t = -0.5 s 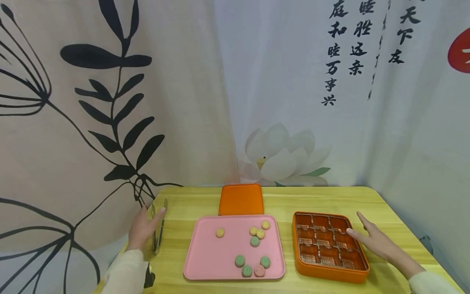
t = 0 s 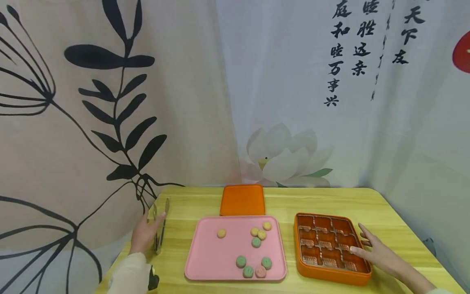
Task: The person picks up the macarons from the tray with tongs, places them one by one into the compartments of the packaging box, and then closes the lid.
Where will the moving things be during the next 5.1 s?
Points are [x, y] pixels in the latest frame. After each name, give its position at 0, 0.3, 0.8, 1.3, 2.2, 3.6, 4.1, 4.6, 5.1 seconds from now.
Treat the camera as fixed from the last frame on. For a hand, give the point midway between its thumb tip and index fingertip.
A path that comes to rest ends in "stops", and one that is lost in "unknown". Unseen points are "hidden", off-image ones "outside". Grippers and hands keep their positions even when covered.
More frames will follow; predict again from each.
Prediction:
metal tongs: [160, 226] [160, 226] [161, 226] [161, 223] [160, 223] [157, 219] [167, 208] [178, 212] [188, 218]
left hand: [151, 211] [150, 216] [151, 222] [155, 224] [157, 229] [153, 228] [160, 219] [167, 220] [174, 228]
right hand: [350, 233] [351, 238] [350, 245] [351, 247] stops

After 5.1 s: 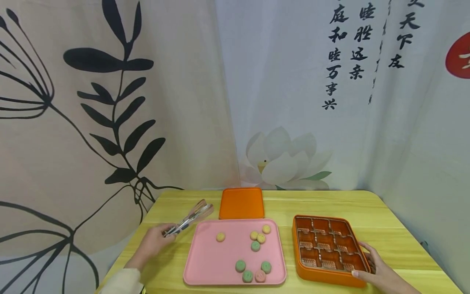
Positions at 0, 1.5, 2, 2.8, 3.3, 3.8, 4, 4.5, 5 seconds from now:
metal tongs: [187, 221] [197, 244] [197, 242] [205, 235] [227, 230] [260, 232] [273, 236] [286, 246] [278, 239]
yellow macaron: [220, 238] [220, 238] [219, 234] [225, 226] [249, 224] [284, 227] [299, 232] [307, 263] [307, 263]
left hand: [173, 231] [182, 252] [183, 251] [190, 244] [211, 239] [241, 239] [253, 242] [264, 250] [257, 245]

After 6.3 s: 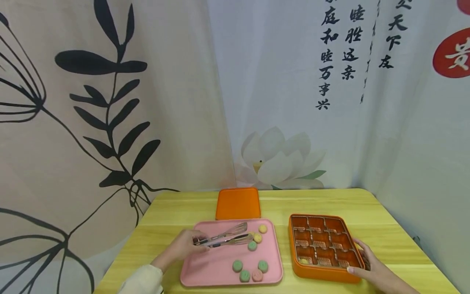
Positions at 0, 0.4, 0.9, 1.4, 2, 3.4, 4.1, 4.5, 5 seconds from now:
metal tongs: [223, 238] [226, 245] [229, 248] [229, 247] [228, 248] [249, 237] [292, 242] [301, 244] [290, 235]
green macaron: [252, 246] [252, 246] [252, 246] [251, 245] [250, 243] [272, 232] [318, 239] [325, 262] [325, 262]
left hand: [207, 244] [208, 252] [211, 254] [212, 255] [211, 254] [231, 245] [271, 247] [279, 249] [269, 242]

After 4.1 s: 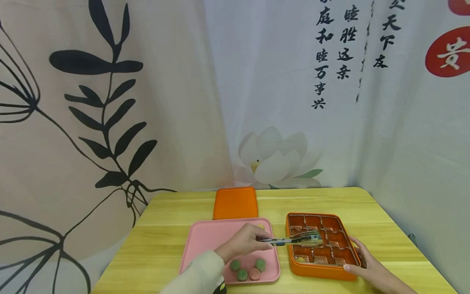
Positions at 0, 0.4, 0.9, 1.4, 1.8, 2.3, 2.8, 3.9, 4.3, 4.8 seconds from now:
metal tongs: [289, 240] [297, 243] [287, 234] [264, 217] [245, 218] [226, 228] [223, 236] stops
green macaron: [315, 238] [322, 260] stops
left hand: [268, 246] [276, 247] [266, 241] [246, 226] [228, 226] [211, 234] [207, 243] stops

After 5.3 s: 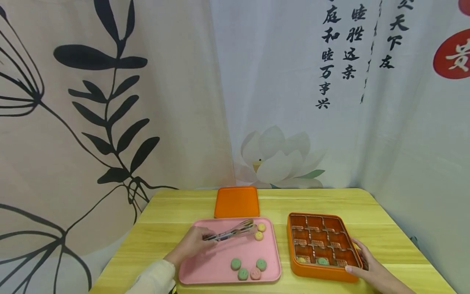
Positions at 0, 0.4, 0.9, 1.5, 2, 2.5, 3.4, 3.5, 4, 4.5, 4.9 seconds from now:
metal tongs: [230, 233] [238, 231] [257, 229] [296, 235] [318, 245] [311, 239] [269, 217] [265, 217] [249, 221] [238, 228] [236, 234]
yellow macaron: [250, 225] [259, 226] [278, 224] [321, 232] [342, 248] [343, 263] stops
left hand: [214, 241] [222, 239] [239, 237] [275, 242] [294, 247] [289, 244] [252, 226] [249, 226] [233, 228] [221, 235] [219, 240]

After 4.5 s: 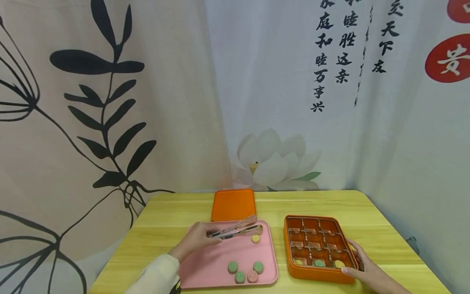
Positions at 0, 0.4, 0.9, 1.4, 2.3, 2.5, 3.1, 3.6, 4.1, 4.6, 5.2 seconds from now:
metal tongs: [235, 231] [233, 236] [233, 240] [235, 241] [234, 242] [233, 241] [235, 238] [248, 231] [270, 228] [275, 229] [263, 223]
yellow macaron: [256, 238] [256, 238] [256, 238] [254, 236] [253, 237] [253, 236] [256, 231] [270, 225] [291, 222] [296, 243] [296, 243]
left hand: [218, 238] [216, 243] [216, 247] [217, 249] [217, 249] [216, 249] [220, 244] [231, 239] [253, 236] [256, 237] [247, 230]

